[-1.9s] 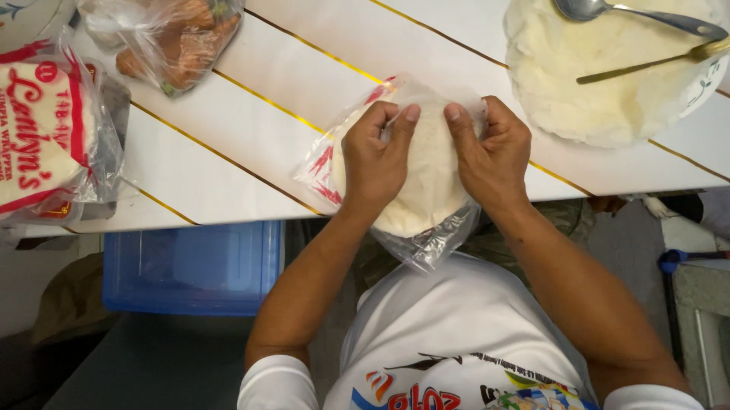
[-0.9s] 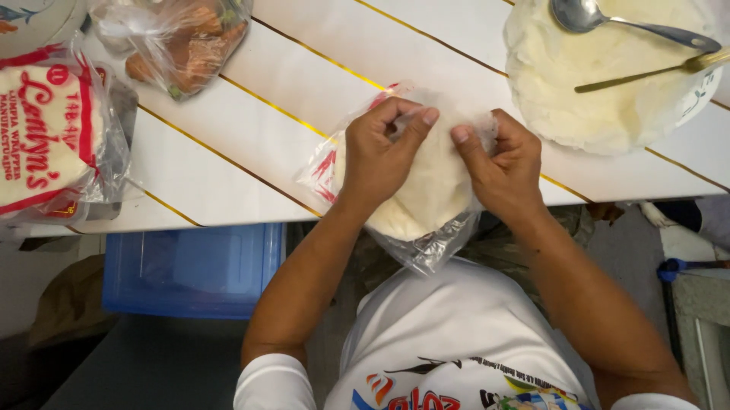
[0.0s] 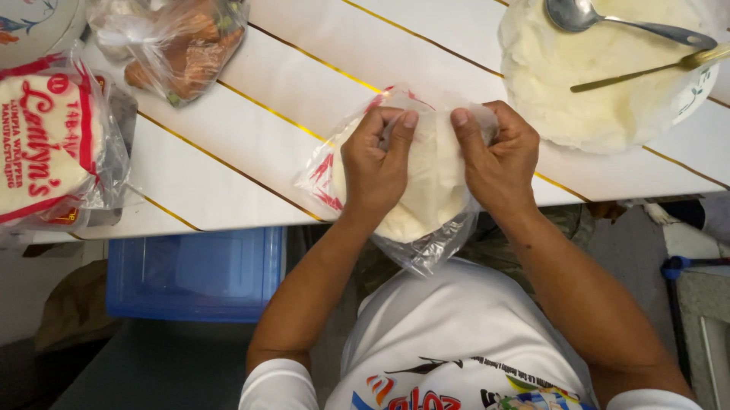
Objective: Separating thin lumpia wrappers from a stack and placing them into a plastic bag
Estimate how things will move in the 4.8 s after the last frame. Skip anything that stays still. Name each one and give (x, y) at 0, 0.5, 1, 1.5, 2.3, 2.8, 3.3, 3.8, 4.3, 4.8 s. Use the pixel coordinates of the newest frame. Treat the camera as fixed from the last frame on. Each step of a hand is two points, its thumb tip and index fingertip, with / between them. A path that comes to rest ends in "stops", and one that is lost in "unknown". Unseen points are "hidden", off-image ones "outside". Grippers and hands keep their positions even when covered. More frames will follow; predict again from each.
thin translucent lumpia wrapper: (435, 154) (434, 150) (438, 152) (439, 150) (440, 147) (443, 148) (435, 134) (436, 137) (430, 130) (434, 130)
left hand: (408, 113)/(411, 126) (417, 111)/(416, 124) (427, 111)/(427, 121) (425, 109)/(427, 124) (417, 112)/(418, 117) (438, 103)/(433, 107) (413, 92)/(412, 100) (429, 120)/(410, 99) (417, 108)/(410, 122) (411, 104)/(397, 124)
right hand: (460, 111)/(465, 129) (453, 115)/(462, 109) (444, 118)/(462, 110) (452, 113)/(461, 116) (461, 114)/(465, 119) (458, 121)/(466, 123) (456, 102)/(464, 114) (461, 102)/(467, 113) (422, 143)/(440, 120) (436, 134)/(451, 124)

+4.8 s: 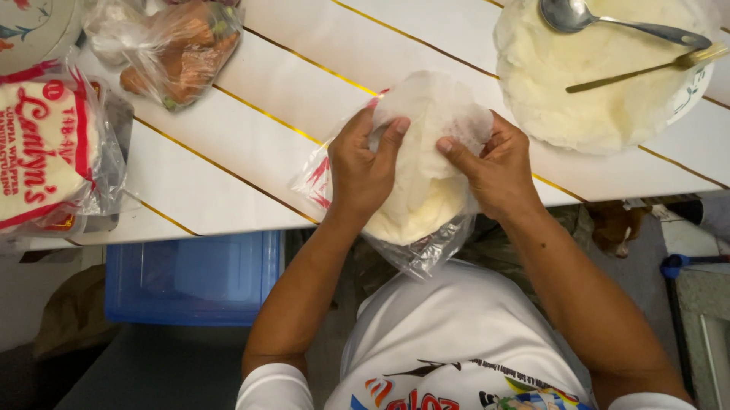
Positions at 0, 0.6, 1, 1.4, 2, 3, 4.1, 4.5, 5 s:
thin translucent lumpia wrapper: (429, 134) (424, 140) (421, 144) (399, 146) (405, 140) (418, 160) (406, 167) (408, 177) (423, 171)
left hand: (406, 109)/(391, 129) (393, 116)/(386, 129) (388, 119)/(381, 128) (365, 108)/(361, 108) (375, 134)/(367, 132) (367, 117)/(366, 135) (378, 160)/(359, 130) (371, 163)/(355, 147) (373, 153)/(342, 124)
right hand: (431, 138)/(446, 128) (438, 135)/(455, 125) (443, 137)/(460, 129) (425, 142)/(428, 142) (442, 116)/(453, 120) (464, 117)/(482, 122) (446, 182)/(448, 137) (448, 141)/(474, 106) (441, 152)/(495, 98)

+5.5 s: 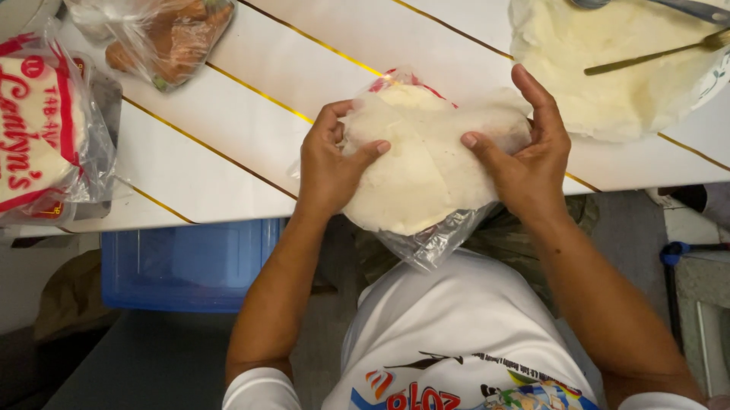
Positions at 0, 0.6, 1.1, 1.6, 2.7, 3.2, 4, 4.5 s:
thin translucent lumpia wrapper: (445, 157) (458, 154) (471, 152) (483, 148) (497, 141) (505, 126) (533, 130) (632, 137)
thin translucent lumpia wrapper: (388, 165) (386, 165) (384, 165) (386, 159) (389, 134) (429, 165) stops
left hand: (388, 145)/(359, 110) (385, 147)/(363, 112) (385, 147)/(369, 110) (384, 145)/(368, 105) (381, 122)/(377, 71) (434, 165)/(427, 136) (431, 173)/(422, 144) (439, 171)/(430, 133)
right hand: (467, 134)/(519, 71) (474, 133)/(524, 69) (486, 131)/(538, 66) (496, 127)/(540, 67) (508, 118)/(544, 61) (515, 115)/(538, 74) (550, 106)/(574, 63) (652, 118)/(687, 42)

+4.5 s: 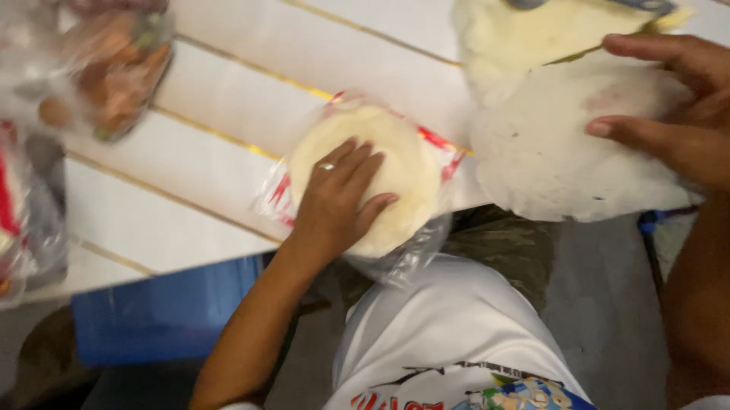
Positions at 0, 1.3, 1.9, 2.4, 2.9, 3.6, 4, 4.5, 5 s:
thin translucent lumpia wrapper: (576, 142) (610, 20) outside outside outside outside outside outside outside
silver spoon: (593, 2) outside outside outside outside outside outside outside outside
left hand: (396, 194)/(381, 158) (543, 43)/(549, 19) outside outside outside outside outside (531, 0)/(543, 13) outside/(531, 13)
right hand: (592, 123)/(613, 46) outside outside outside outside outside outside outside outside

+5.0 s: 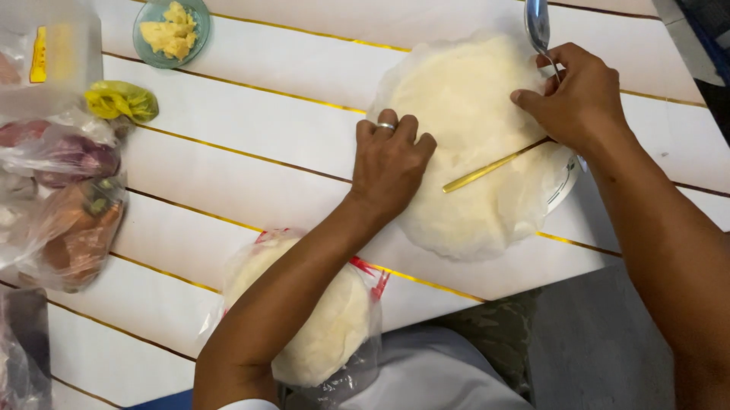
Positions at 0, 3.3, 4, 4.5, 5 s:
thin translucent lumpia wrapper: (462, 97) (509, 81) (513, 89) (511, 87) (516, 84)
silver spoon: (550, 59) hidden (603, 54) (588, 52) (572, 43)
left hand: (402, 139)/(412, 155) (522, 30)/(506, 19) (479, 57)/(459, 16) (461, 113)/(460, 73) (464, 153)/(458, 124)
right hand: (517, 96)/(535, 74) (568, 66)/(571, 59) (555, 66)/(577, 50) (550, 74)/(580, 48) (530, 66)/(554, 33)

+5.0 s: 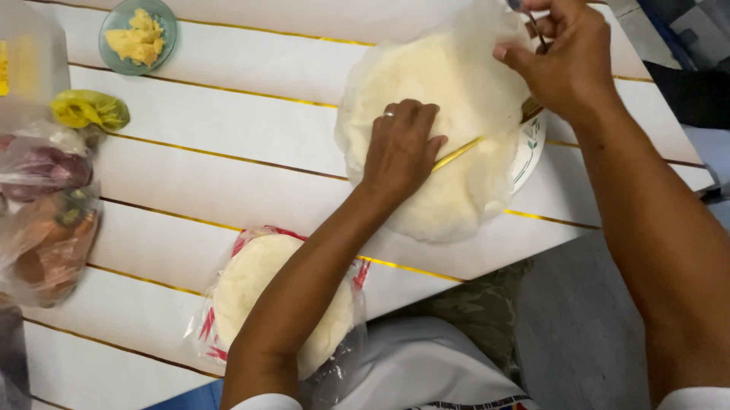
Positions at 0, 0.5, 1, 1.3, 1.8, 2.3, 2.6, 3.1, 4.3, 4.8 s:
thin translucent lumpia wrapper: (485, 68) (469, 52) (477, 49) (471, 54) (479, 54) (485, 53) (492, 45) (458, 57) (444, 76) (449, 81)
silver spoon: (534, 25) (532, 13) (535, 12) (519, 13) (528, 19) (530, 21) (532, 14) (513, 10) (522, 14) (547, 14)
left hand: (441, 141)/(433, 112) (440, 140)/(438, 104) (450, 122)/(436, 113) (440, 69)/(420, 19) (453, 24)/(445, 34) (459, 74)/(446, 10) (461, 58)/(445, 49) (419, 31)/(407, 47) (419, 118)/(411, 97) (425, 122)/(415, 99)
right hand: (496, 50)/(516, 16) (489, 27)/(517, 10) (497, 34)/(527, 16) (492, 50)/(510, 26) (497, 50)/(512, 28) (501, 61)/(521, 32) (505, 52)/(530, 16) (486, 32)/(496, 17) (487, 45)/(509, 25) (505, 44)/(537, 29)

